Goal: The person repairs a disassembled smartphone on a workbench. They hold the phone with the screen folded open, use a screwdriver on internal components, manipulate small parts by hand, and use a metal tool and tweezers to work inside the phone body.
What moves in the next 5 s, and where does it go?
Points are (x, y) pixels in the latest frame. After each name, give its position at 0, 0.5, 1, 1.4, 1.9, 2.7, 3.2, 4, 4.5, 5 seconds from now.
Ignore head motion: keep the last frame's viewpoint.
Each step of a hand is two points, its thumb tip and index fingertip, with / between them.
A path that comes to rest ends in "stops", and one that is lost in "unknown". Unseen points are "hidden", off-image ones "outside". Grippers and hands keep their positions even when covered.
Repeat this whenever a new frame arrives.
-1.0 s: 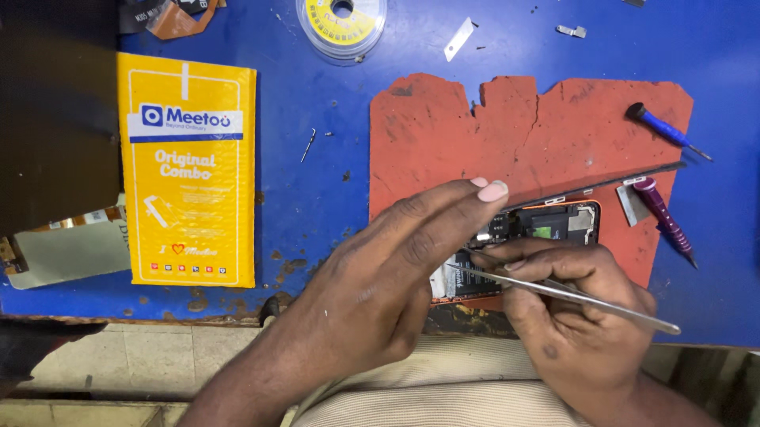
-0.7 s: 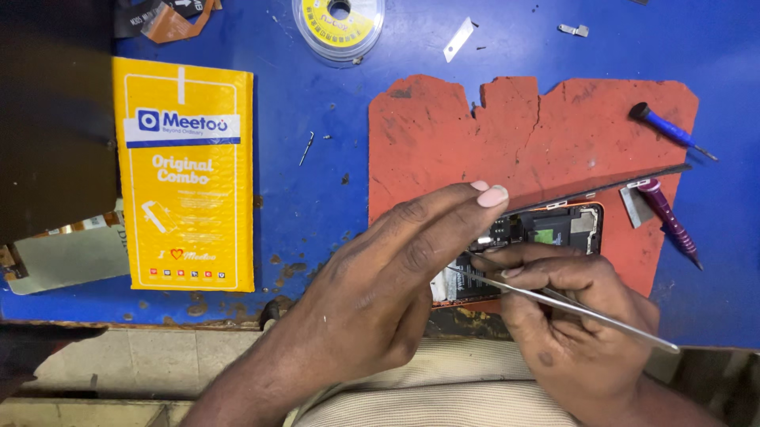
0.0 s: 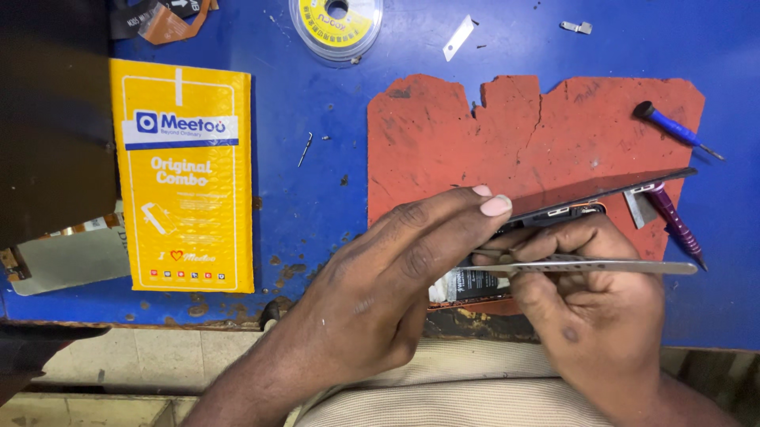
metal tweezers: (575, 266) (579, 268) (583, 271) (604, 276) (596, 308) (562, 293) (566, 287) (584, 284) (614, 292) (602, 307)
black smartphone screen panel: (570, 199) (572, 202) (573, 206) (571, 202) (554, 221) (553, 222) (555, 221) (554, 212) (544, 183) (545, 175)
left hand: (412, 280)/(495, 205) (413, 277)/(494, 202) (408, 270)/(494, 207) (406, 272)/(480, 207) (406, 276)/(456, 234) (420, 273)/(458, 232) (409, 282)/(476, 224) (399, 271)/(473, 207) (428, 215)/(473, 135) (420, 218)/(469, 130)
right hand: (524, 275)/(530, 251) (526, 277)/(536, 254) (528, 279)/(536, 258) (547, 286)/(559, 271) (512, 293)/(559, 286) (511, 283)/(524, 268) (516, 277)/(528, 266) (519, 277)/(546, 265) (550, 276)/(587, 262) (547, 289)/(586, 286)

